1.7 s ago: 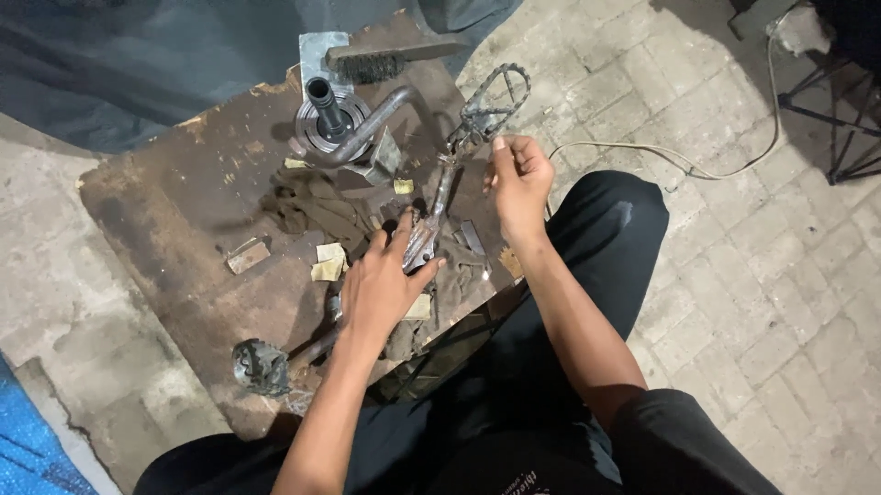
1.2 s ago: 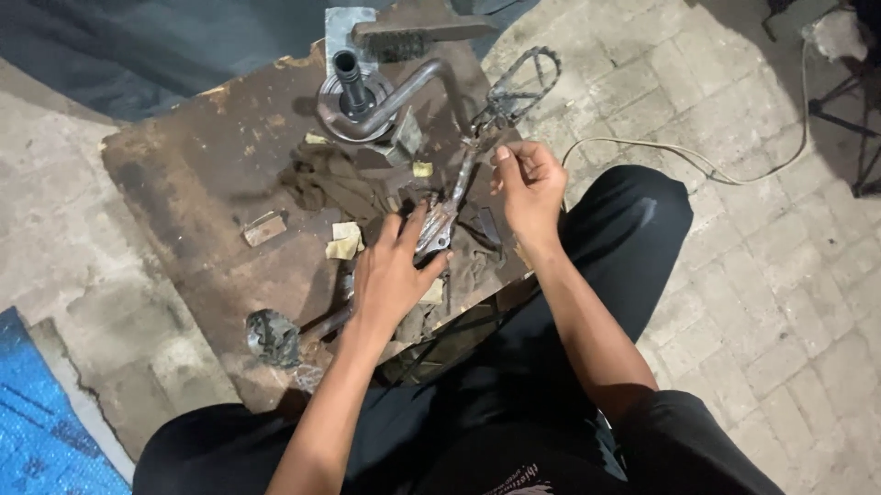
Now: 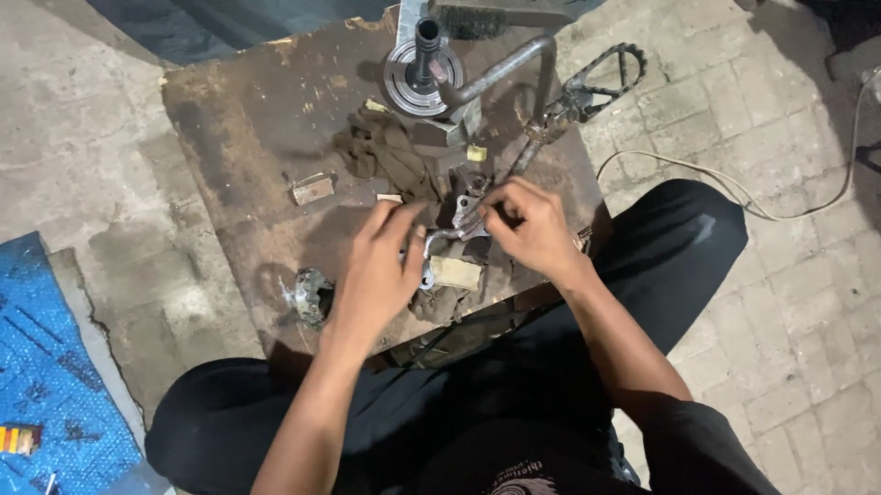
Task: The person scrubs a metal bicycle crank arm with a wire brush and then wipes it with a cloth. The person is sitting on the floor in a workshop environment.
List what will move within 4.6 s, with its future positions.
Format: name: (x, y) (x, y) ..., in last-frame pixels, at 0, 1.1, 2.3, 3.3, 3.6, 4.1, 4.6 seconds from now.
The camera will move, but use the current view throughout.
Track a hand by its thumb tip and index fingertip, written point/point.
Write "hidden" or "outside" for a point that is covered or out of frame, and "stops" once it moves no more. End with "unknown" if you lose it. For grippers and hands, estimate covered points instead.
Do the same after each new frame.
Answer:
metal crank bar with toothed foot pegs: (458, 230) (444, 226) stops
small dark piece of sandpaper: (482, 208) (433, 225) hidden hidden hidden (479, 196) hidden
left hand: (415, 232)/(425, 209) (429, 256)/(417, 247) (430, 255)/(421, 239) (426, 248)/(419, 243) (423, 243)/(416, 240) (434, 267)/(431, 233) (427, 252)/(419, 228)
right hand: (486, 208)/(485, 205) (445, 227)/(442, 227) (461, 252)/(437, 234) (460, 269)/(436, 236) (453, 262)/(430, 236) (493, 200)/(493, 194) (449, 226)/(453, 229)

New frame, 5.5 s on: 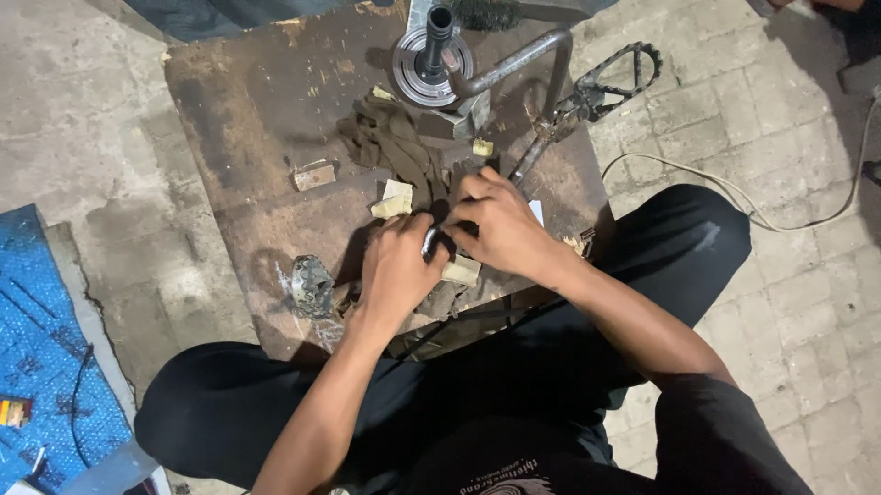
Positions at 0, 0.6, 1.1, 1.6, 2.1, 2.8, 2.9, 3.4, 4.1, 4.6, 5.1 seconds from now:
left hand: (441, 249)/(432, 229) (440, 251)/(413, 187) (440, 252)/(394, 175) (441, 251)/(402, 178) (438, 263)/(406, 185) (438, 259)/(425, 214) (438, 259)/(426, 215) (437, 259)/(427, 210) (439, 259)/(431, 210) (438, 259)/(433, 211) (438, 259)/(427, 203)
right hand: (452, 232)/(458, 227) (448, 230)/(453, 233) (456, 229)/(468, 232) (447, 235)/(453, 243) (449, 231)/(463, 240) (454, 230)/(470, 242) (452, 231)/(457, 241) (451, 226)/(467, 240) (461, 234)/(467, 235) (461, 239)/(461, 232) (445, 233)/(449, 233)

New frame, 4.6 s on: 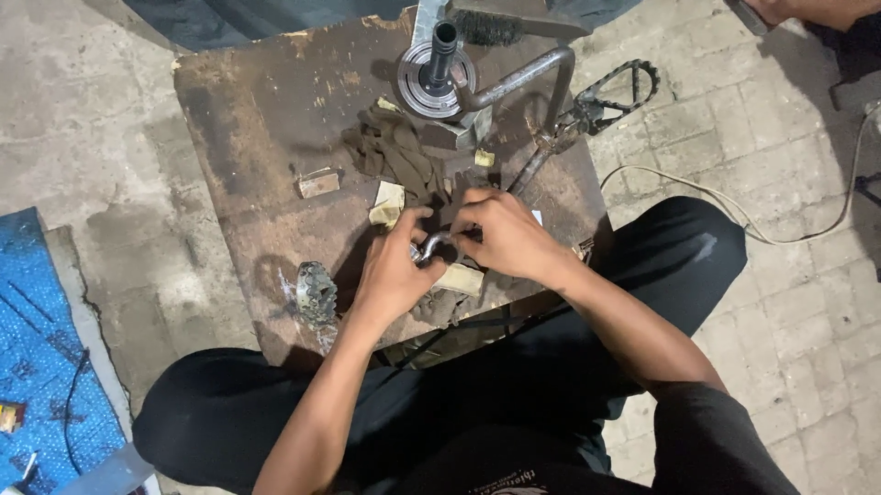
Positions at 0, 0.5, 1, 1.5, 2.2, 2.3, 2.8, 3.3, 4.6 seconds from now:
right hand: (462, 244)/(462, 237) (447, 238)/(450, 238) (436, 236)/(443, 243) (456, 235)/(458, 238) (443, 233)/(473, 248) (455, 229)/(482, 245) (445, 249)/(453, 253) (454, 244)/(457, 246) (444, 252)/(446, 253)

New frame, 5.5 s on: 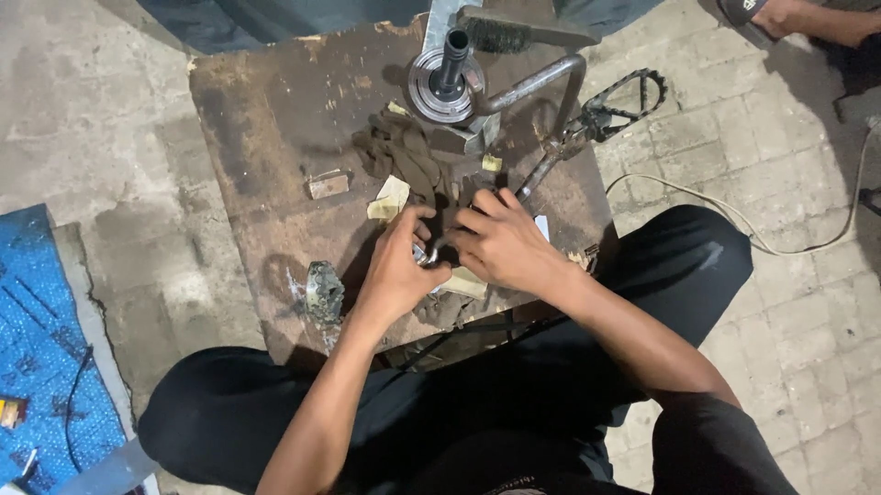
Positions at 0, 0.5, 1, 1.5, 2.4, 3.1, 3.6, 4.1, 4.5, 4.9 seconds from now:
left hand: (444, 270)/(432, 217) (444, 269)/(435, 220) (443, 264)/(438, 228) (443, 265)/(439, 228) (444, 267)/(440, 229) (454, 245)/(457, 237) stops
right hand: (453, 240)/(467, 245) (469, 246)/(478, 247) (473, 249)/(475, 242) (465, 245)/(476, 241) (471, 236)/(472, 231) (465, 237)/(472, 236) (469, 238)/(475, 241) (470, 252)/(473, 249) stops

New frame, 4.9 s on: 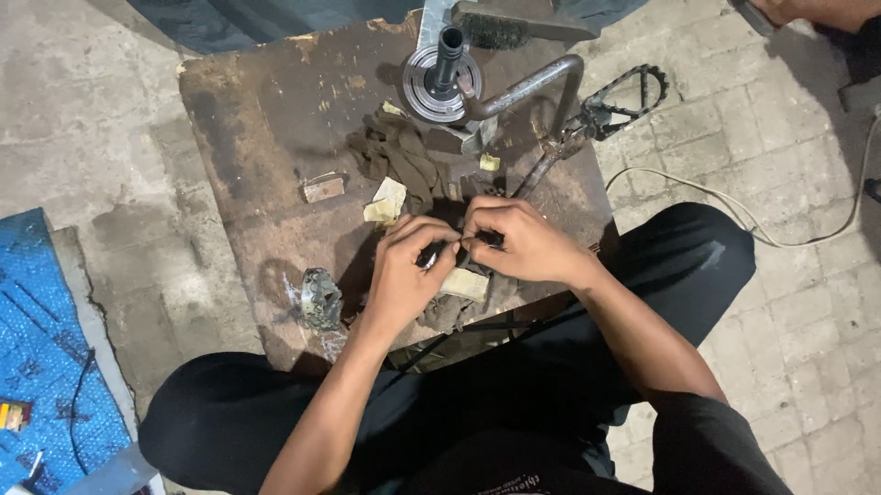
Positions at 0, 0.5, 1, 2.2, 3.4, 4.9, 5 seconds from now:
left hand: (453, 244)/(459, 241) (450, 249)/(459, 239) (420, 241)/(432, 216) (429, 241)/(431, 217) (428, 247)/(429, 224) stops
right hand: (472, 247)/(483, 245) (474, 252)/(492, 248) (470, 241)/(478, 230) (467, 241)/(482, 242) (467, 240)/(466, 240) (480, 238)/(469, 241) (486, 233)/(470, 235)

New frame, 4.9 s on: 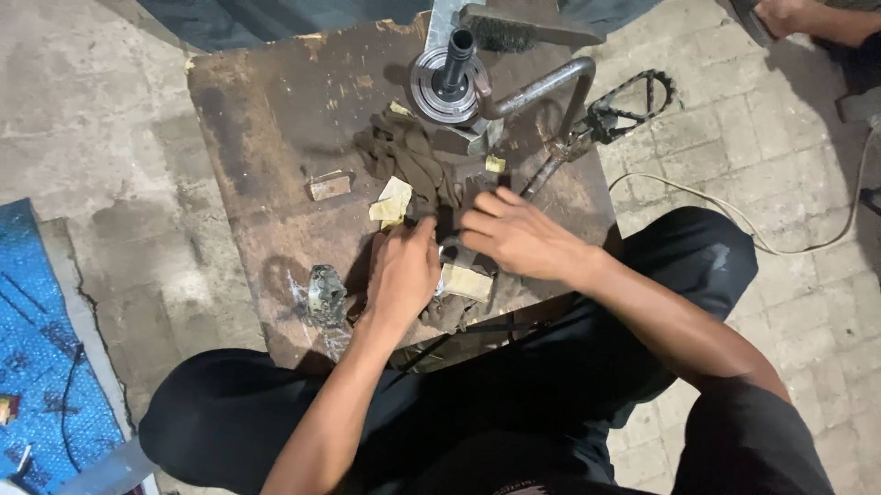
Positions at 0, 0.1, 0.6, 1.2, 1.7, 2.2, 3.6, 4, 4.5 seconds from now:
right hand: (483, 239)/(472, 242) (488, 234)/(472, 236) (487, 233)/(472, 238) (474, 244)/(469, 238) (478, 242)/(463, 227) (476, 240)/(459, 221) (474, 240)/(470, 222) (474, 244)/(468, 230) (474, 240)/(474, 229)

